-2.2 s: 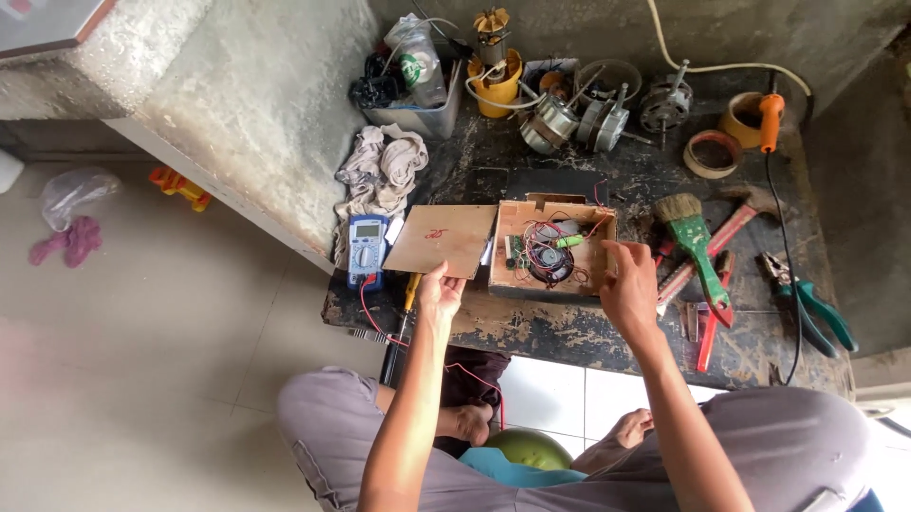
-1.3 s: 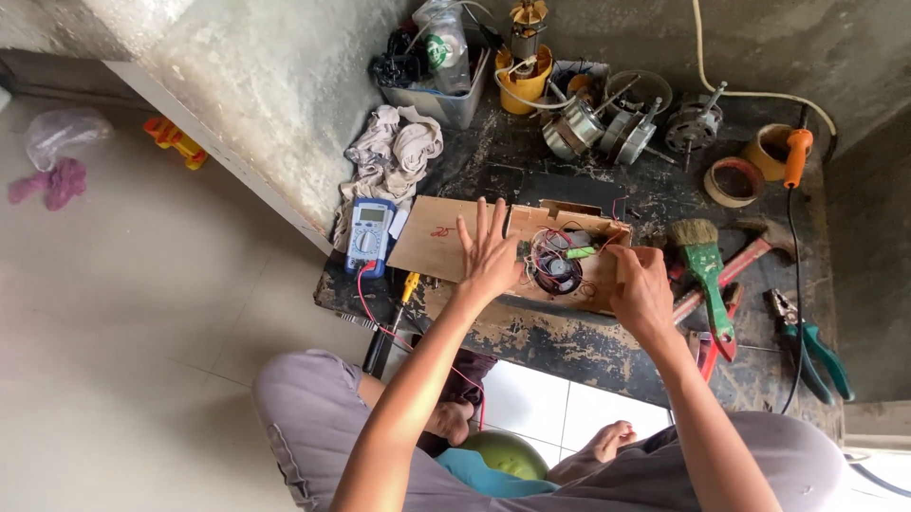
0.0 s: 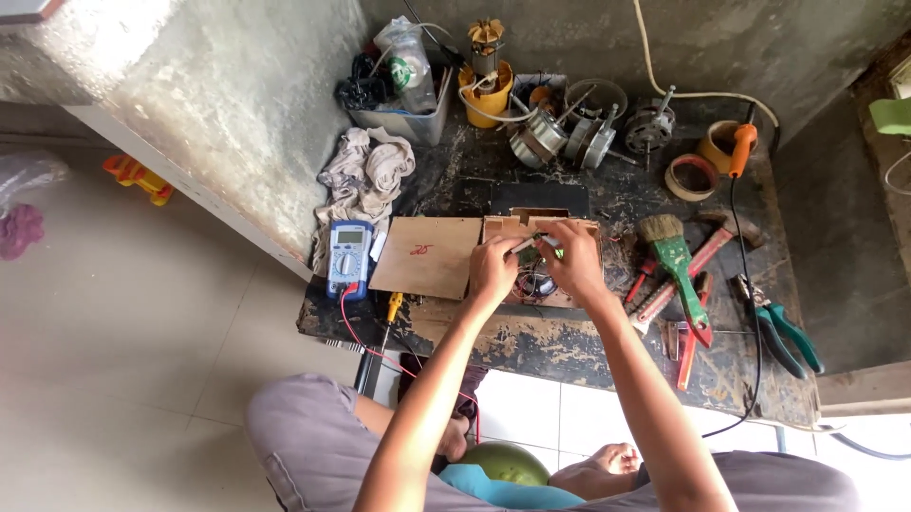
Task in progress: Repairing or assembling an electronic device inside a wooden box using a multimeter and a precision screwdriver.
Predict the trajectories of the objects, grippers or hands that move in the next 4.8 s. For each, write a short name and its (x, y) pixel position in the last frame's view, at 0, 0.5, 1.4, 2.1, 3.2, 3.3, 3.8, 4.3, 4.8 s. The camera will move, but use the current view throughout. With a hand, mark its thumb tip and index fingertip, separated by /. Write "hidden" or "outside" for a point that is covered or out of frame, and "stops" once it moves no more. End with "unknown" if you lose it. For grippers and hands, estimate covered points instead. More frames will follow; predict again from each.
red and blue screwdriver: (642, 276) (642, 276) hidden (626, 251) (596, 263) (593, 265) (598, 261) (598, 265) (605, 263)
right hand: (536, 245)/(534, 226) (548, 247)/(546, 238) (625, 278)/(636, 277) (627, 274)/(622, 244) (571, 263)/(584, 255) (566, 267)/(580, 258) (574, 260)/(585, 252) (572, 264)/(584, 255) (588, 258)/(599, 251)

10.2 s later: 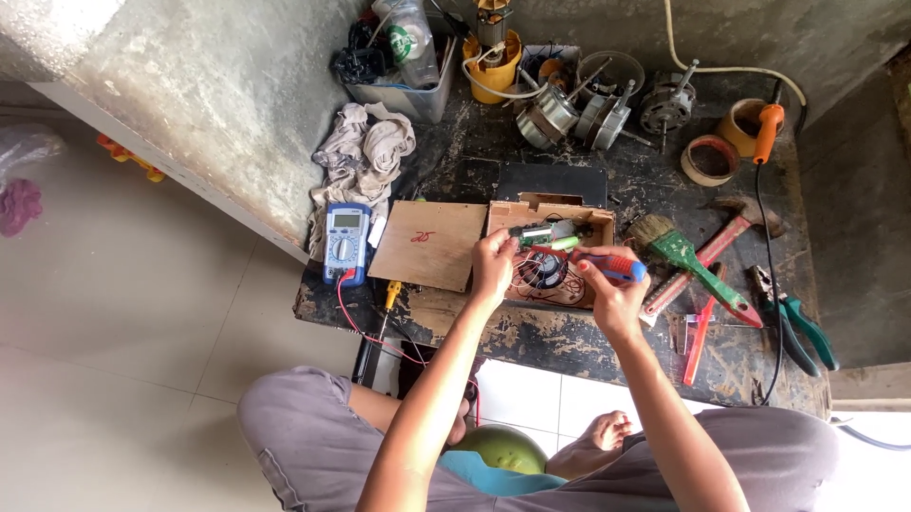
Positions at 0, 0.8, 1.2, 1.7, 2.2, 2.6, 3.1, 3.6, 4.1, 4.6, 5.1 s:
right hand: (575, 261)/(587, 252) (593, 252)/(606, 244) (586, 256)/(599, 247) (570, 264)/(584, 254) (585, 255)/(597, 247) (580, 256)/(588, 249) (577, 258)/(589, 248) (593, 253)/(604, 245) (582, 257)/(592, 247) stops

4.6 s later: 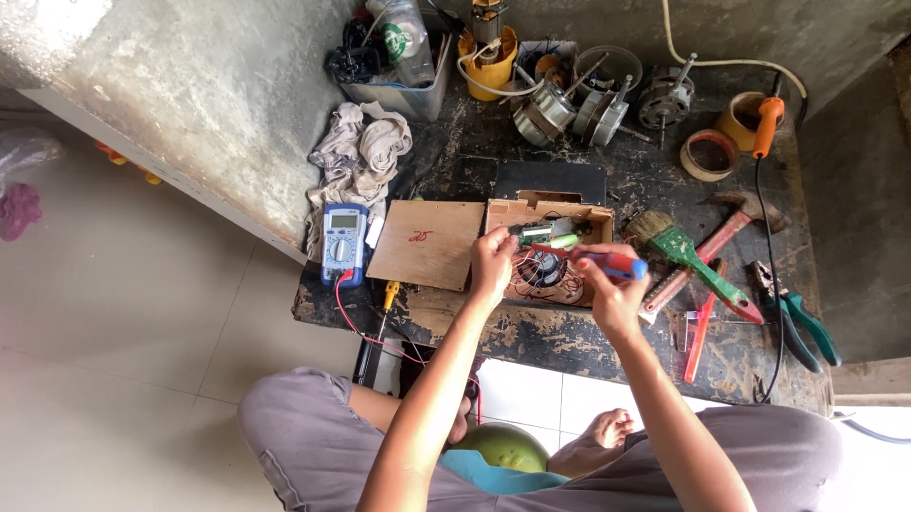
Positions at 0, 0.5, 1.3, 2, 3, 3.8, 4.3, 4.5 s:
right hand: (572, 258)/(584, 248) (577, 257)/(588, 248) (595, 252)/(604, 246) (589, 256)/(600, 248) (594, 253)/(606, 248) (596, 252)/(604, 246) (601, 253)/(611, 245) (591, 254)/(603, 247)

